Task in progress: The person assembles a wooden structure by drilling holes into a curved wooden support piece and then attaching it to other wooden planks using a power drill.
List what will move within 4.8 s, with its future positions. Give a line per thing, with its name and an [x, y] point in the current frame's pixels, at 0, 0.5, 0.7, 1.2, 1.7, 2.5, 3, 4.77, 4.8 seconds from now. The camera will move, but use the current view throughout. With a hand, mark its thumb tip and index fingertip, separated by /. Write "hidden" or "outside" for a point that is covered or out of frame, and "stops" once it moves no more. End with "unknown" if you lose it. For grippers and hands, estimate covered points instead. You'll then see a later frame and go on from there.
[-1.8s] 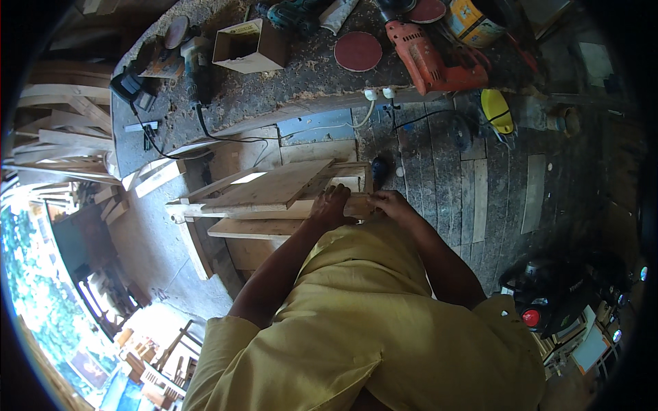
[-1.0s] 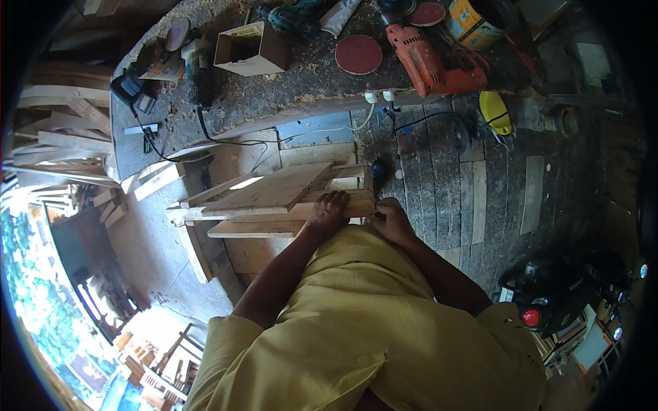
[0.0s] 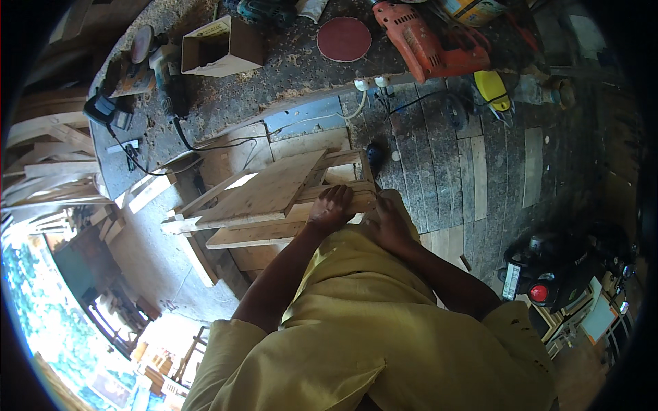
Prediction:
teal cordless drill: [265, 9] [265, 9] [265, 9] [265, 9] outside [435, 249] [429, 246] [398, 249] [398, 248]
left hand: [351, 213]/[349, 190] [352, 214]/[349, 192] [353, 214]/[350, 191] [361, 210]/[355, 188] [370, 210]/[364, 187] [362, 212]/[359, 189] stops
right hand: [369, 220]/[377, 195] [376, 208]/[375, 190] [393, 177]/[393, 163] [330, 41]/[326, 18] outside [435, 262]/[442, 243] [429, 262]/[432, 241] [415, 271]/[422, 246] [415, 271]/[421, 245]

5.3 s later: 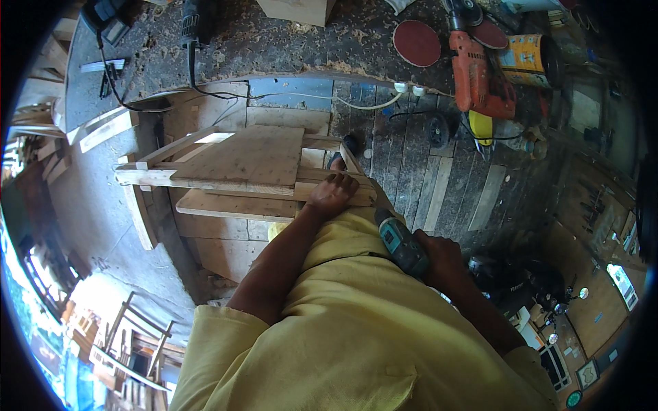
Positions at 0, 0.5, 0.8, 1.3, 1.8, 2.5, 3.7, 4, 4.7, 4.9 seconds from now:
teal cordless drill: [402, 246] [404, 249] [403, 249] [395, 251] [389, 253] [393, 250] [402, 244] [407, 242] [412, 241] [419, 245]
wooden plank frame assembly: [244, 169] [246, 169] [246, 167] [250, 166] [250, 163] [250, 164] [231, 173] [227, 176] stops
left hand: [350, 199]/[353, 184] [348, 204]/[352, 185] [347, 205]/[352, 186] [345, 208]/[350, 186] [342, 205]/[346, 184] [347, 204]/[346, 186] [364, 202]/[369, 195] [369, 201]/[370, 196] stops
right hand: [413, 265]/[417, 244] [409, 262]/[417, 250] [403, 263]/[410, 246] [394, 270]/[403, 254] [393, 271]/[407, 261] [387, 276]/[408, 258] [394, 266]/[411, 256] [393, 262]/[413, 252] [399, 260]/[416, 254] [407, 265]/[423, 257]

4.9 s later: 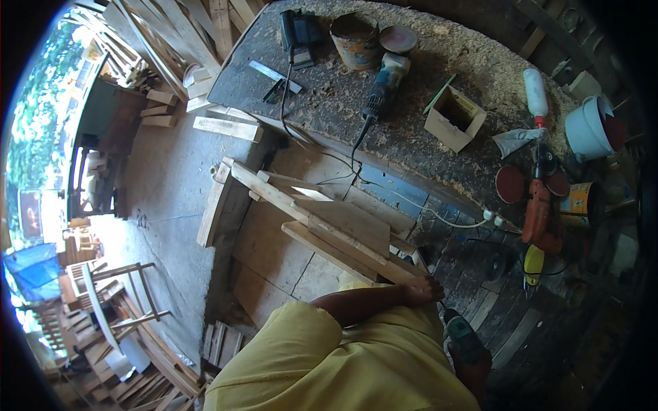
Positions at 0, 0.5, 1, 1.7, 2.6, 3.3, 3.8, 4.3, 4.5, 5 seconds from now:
teal cordless drill: [463, 336] [503, 320] [502, 320] [513, 182] [516, 168] hidden hidden hidden hidden hidden
wooden plank frame assembly: [331, 229] [354, 235] [366, 220] [370, 196] [351, 190] [351, 190] hidden hidden hidden hidden
left hand: [432, 300]/[435, 295] [456, 216]/[452, 212] [419, 206]/[413, 190] [402, 222]/[395, 189] [375, 316]/[369, 306] [473, 334]/[472, 328] [547, 320]/[546, 310] [621, 317]/[625, 306] unknown
right hand: [449, 348]/[461, 347] [488, 327]/[501, 317] [486, 328]/[501, 313] [512, 193]/[523, 165] [478, 327]/[488, 317] [513, 383]/[514, 380] [557, 389]/[558, 387] [539, 396]/[535, 396] [548, 390]/[543, 391] unknown

